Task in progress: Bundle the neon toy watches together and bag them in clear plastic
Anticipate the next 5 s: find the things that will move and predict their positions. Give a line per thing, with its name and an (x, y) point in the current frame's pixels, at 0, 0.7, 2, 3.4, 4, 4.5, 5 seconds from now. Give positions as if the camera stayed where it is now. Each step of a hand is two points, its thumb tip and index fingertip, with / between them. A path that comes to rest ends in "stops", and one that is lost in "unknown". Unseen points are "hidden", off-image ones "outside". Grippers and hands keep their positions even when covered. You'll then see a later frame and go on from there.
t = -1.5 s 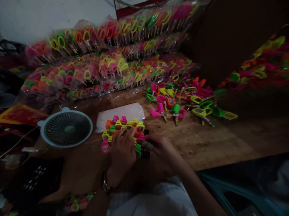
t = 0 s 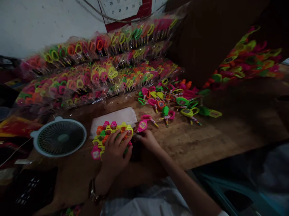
bundle of neon toy watches: (112, 140) (112, 139) (115, 145) (117, 143) (117, 143) (115, 145) (115, 145)
pink toy watch: (143, 126) (133, 125) hidden hidden hidden hidden hidden
pink toy watch: (147, 118) (147, 118) (146, 131) (135, 136) (134, 139) (132, 142) (131, 144)
left hand: (129, 145)/(132, 136) (129, 140)/(129, 129) (129, 130)/(134, 119) (128, 125)/(134, 121) (130, 128)/(135, 122) stops
right hand: (134, 135)/(133, 134) (131, 135)/(130, 133) (139, 141)/(141, 137) (134, 147)/(131, 141) (134, 149)/(130, 144) (131, 149)/(127, 146) (130, 150)/(126, 146)

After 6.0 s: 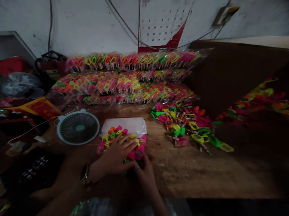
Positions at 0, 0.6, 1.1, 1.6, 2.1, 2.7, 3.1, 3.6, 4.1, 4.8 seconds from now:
pink toy watch: hidden hidden hidden hidden hidden (150, 137) (144, 157) (140, 156) hidden hidden
left hand: (135, 164)/(139, 144) (136, 158)/(137, 140) (137, 143)/(141, 134) (139, 145)/(141, 133) (133, 154)/(140, 146) (135, 155)/(140, 147) (132, 140)/(138, 136) (132, 150)/(137, 146) (141, 153)/(140, 135) (131, 165)/(136, 154)
right hand: (134, 161)/(136, 151) (138, 159)/(134, 153) (170, 141)/(167, 131) (168, 145)/(165, 138) (136, 146)/(133, 142) (144, 141)/(144, 138) (136, 164)/(135, 158) (137, 163)/(134, 155) (133, 159)/(129, 157) unknown

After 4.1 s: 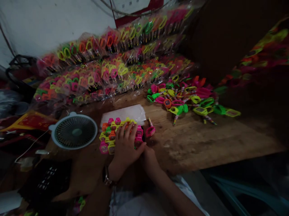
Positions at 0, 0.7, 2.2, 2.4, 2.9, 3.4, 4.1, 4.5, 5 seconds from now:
bundle of neon toy watches: (121, 136) (116, 140) (114, 141) (113, 139) stops
green toy watch: (180, 110) (180, 110) (167, 122) (160, 125) (142, 128) (136, 131) (135, 129) (134, 129) (135, 132)
yellow toy watch: (174, 110) (174, 110) (174, 110) (174, 110) (174, 110) (174, 110) (165, 112) (164, 121) (144, 151)
left hand: (142, 142)/(137, 125) (134, 157)/(137, 146) (124, 146)/(125, 136) (130, 150)/(135, 136) (131, 144)/(137, 132) (131, 144)/(135, 136) (137, 133)/(132, 119) (138, 133)/(136, 126) (129, 143)/(130, 135)

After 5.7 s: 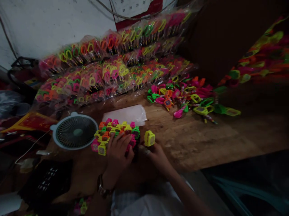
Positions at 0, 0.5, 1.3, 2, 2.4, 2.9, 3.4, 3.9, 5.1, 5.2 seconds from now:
bundle of neon toy watches: (115, 137) (117, 136) (116, 138) (118, 133) (118, 133) (117, 132) (117, 133) (118, 141) stops
yellow toy watch: (149, 139) (138, 143) (136, 145) (142, 137) (140, 133) (133, 129) hidden hidden hidden hidden
pink toy watch: (178, 113) (178, 113) (178, 113) (176, 113) (146, 138) (143, 140) (135, 140) hidden hidden hidden
green toy watch: (186, 109) (186, 109) (186, 109) (186, 109) (186, 109) (186, 109) (186, 109) (172, 115) (144, 132) (144, 132)
left hand: (129, 146)/(133, 136) (130, 146)/(133, 135) (131, 147)/(131, 137) (120, 140)/(119, 130) (132, 137)/(135, 129) (127, 133)/(132, 127) (137, 139)/(137, 127) (121, 149)/(123, 139) (134, 144)/(137, 135) (136, 144)/(139, 135)
right hand: (142, 146)/(140, 143) (136, 152)/(132, 147) (133, 149)/(129, 146) (181, 115)/(177, 111) (149, 140)/(147, 138) (136, 146)/(137, 141) (134, 148)/(130, 147) (179, 117)/(172, 109) (143, 139)/(138, 135) (142, 139)/(137, 135)

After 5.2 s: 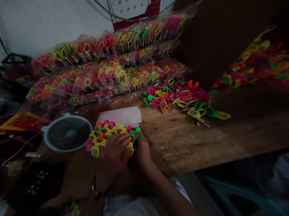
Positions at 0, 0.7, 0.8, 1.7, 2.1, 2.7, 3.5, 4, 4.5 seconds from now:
green toy watch: (138, 134) (135, 139) (134, 141) (134, 140) (135, 133) (139, 130) (139, 129) (141, 134) (141, 132)
yellow toy watch: (194, 114) (193, 114) (186, 115) (136, 152) (147, 144) (136, 144) stops
orange toy watch: (163, 105) (163, 105) (163, 105) (163, 105) (163, 105) (163, 105) (157, 115) (153, 121) (156, 138)
left hand: (129, 147)/(132, 138) (136, 140)/(142, 138) (134, 140)/(142, 140) (121, 157)/(127, 147) (126, 149)/(131, 140) (128, 147)/(132, 140) (136, 144)/(138, 139) (116, 144)/(120, 138) (122, 153)/(127, 147)
right hand: (136, 141)/(131, 137) (197, 123)/(196, 119) (188, 123)/(188, 121) (132, 158)/(132, 155) (141, 155)/(140, 147) (135, 149)/(130, 146) (162, 105)/(164, 103) (158, 117)/(151, 113) (161, 139)/(160, 134)

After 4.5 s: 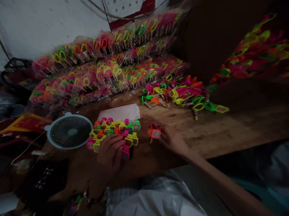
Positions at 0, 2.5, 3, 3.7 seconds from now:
bundle of neon toy watches: (113, 136) (115, 160) hidden hidden
clear plastic bag: (119, 113) (113, 117) (105, 114) (108, 124)
left hand: (120, 147)/(125, 142) (99, 135)/(101, 130) (98, 119)/(104, 116) (103, 124)/(110, 118)
right hand: (159, 134)/(158, 129) (115, 95)/(114, 97) (106, 95)/(102, 92) (112, 132)/(109, 115)

